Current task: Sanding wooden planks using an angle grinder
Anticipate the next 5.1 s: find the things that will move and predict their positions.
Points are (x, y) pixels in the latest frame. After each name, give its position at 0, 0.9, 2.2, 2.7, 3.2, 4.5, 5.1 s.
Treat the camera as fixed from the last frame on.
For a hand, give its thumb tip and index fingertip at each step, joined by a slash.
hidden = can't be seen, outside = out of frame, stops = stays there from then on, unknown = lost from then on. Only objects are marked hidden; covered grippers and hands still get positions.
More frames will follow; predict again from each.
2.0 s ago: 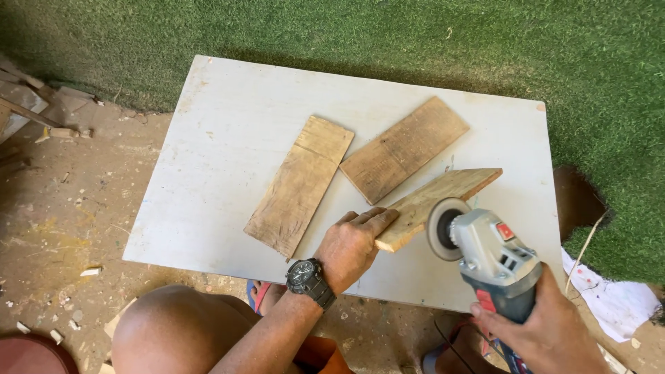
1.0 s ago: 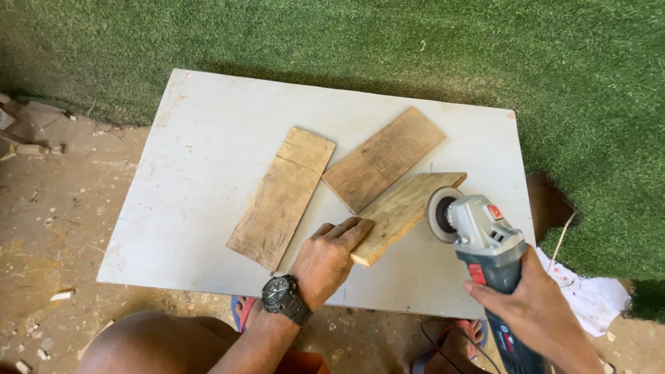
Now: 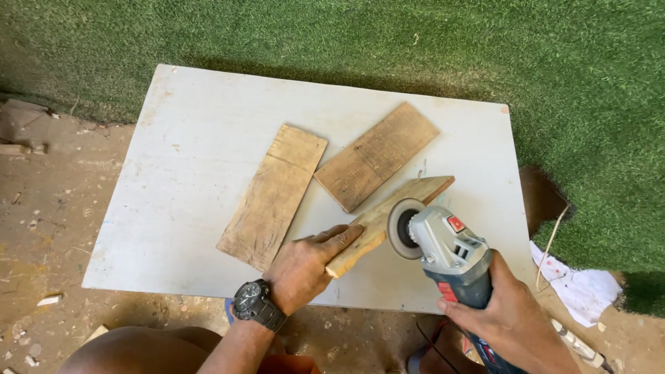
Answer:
angle grinder: (464, 283) (490, 251) (492, 240) (500, 237) (486, 261) (458, 281) (482, 263)
left hand: (328, 261)/(361, 226) (300, 272)/(351, 230) (291, 276)/(344, 232) (303, 269)/(347, 231) (301, 275)/(349, 230) (324, 262)/(359, 228) (338, 259)/(357, 224)
right hand: (443, 305)/(462, 254) (461, 266)/(485, 231) (467, 253)/(483, 227) (474, 250)/(502, 221) (458, 275)/(479, 236) (435, 303)/(461, 265) (453, 278)/(479, 244)

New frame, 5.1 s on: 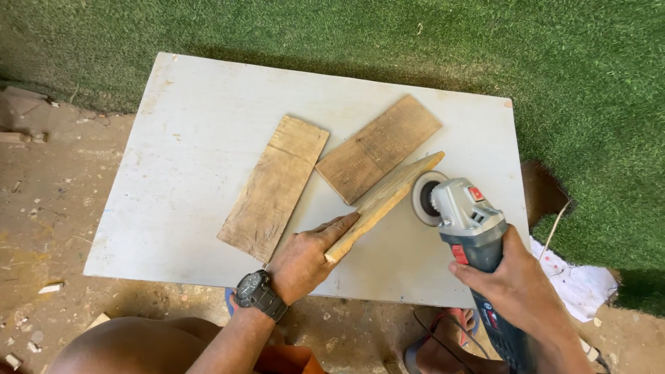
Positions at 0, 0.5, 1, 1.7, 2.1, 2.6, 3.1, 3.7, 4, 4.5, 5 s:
angle grinder: (481, 252) (447, 277) (452, 264) (494, 258) (438, 309) (461, 289) (495, 252) (538, 248) (528, 252) (520, 255) (521, 259)
light yellowish wooden plank: (382, 204) (374, 198) (371, 222) (376, 212) (383, 205) (380, 211) (369, 217) (338, 189) (338, 187) (347, 174) (379, 186)
left hand: (338, 247)/(357, 212) (349, 248)/(348, 246) (354, 258)/(358, 241) (321, 235)/(341, 205) (315, 225)/(339, 198) (305, 232)/(339, 203) (301, 237)/(331, 206) (309, 203)/(319, 200) (308, 223)/(296, 190) (301, 214)/(293, 189) (336, 221)/(326, 213)
right hand: (452, 266)/(479, 234) (422, 300)/(448, 252) (428, 283)/(453, 241) (462, 271)/(489, 225) (417, 333)/(446, 279) (440, 311)/(465, 268) (469, 267)/(492, 242) (514, 252)/(528, 242) (506, 257)/(518, 242) (495, 263)/(510, 247) (494, 267)/(509, 249)

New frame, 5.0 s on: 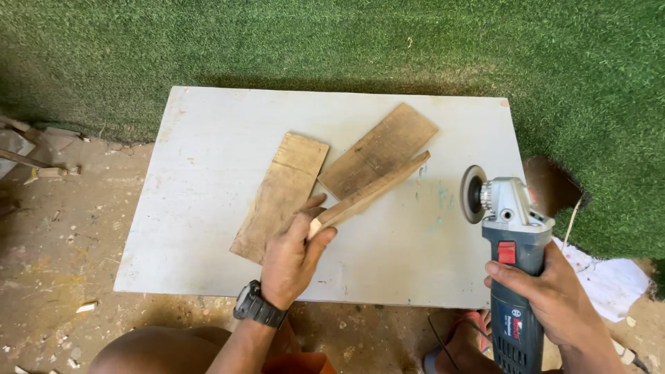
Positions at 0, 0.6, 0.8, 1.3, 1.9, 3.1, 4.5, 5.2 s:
angle grinder: (516, 256) (453, 291) (442, 302) (459, 287) (472, 280) (474, 257) (493, 233) (486, 236)
light yellowish wooden plank: (369, 194) (395, 199) (399, 199) (398, 201) (394, 204) (382, 213) (378, 221) (375, 220)
left hand: (331, 230)/(321, 223) (364, 248)/(365, 220) (343, 252)/(365, 218) (347, 253)/(366, 216) (348, 251)/(364, 218) (324, 264)/(353, 225) (320, 264)/(347, 230) (318, 263)/(346, 229)
right hand: (490, 266)/(505, 247) (428, 316)/(449, 271) (421, 323)/(450, 281) (431, 318)/(457, 263) (448, 303)/(480, 267) (448, 277)/(474, 239) (464, 245)/(491, 213) (457, 253)/(483, 216)

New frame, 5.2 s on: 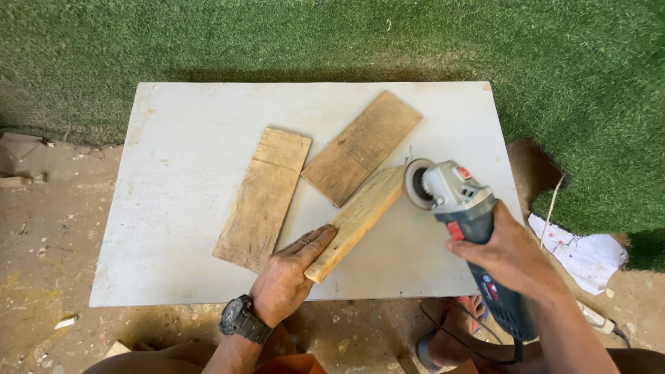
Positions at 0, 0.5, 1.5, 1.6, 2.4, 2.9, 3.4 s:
angle grinder: (474, 226) (500, 218) (485, 225) (483, 225) (477, 230) (458, 253) (484, 228)
right hand: (446, 246)/(471, 206) (469, 232)/(487, 193) (459, 243)/(478, 205) (459, 241)/(484, 209) (454, 251)/(479, 217) (435, 278)/(454, 233) (459, 246)/(488, 216)

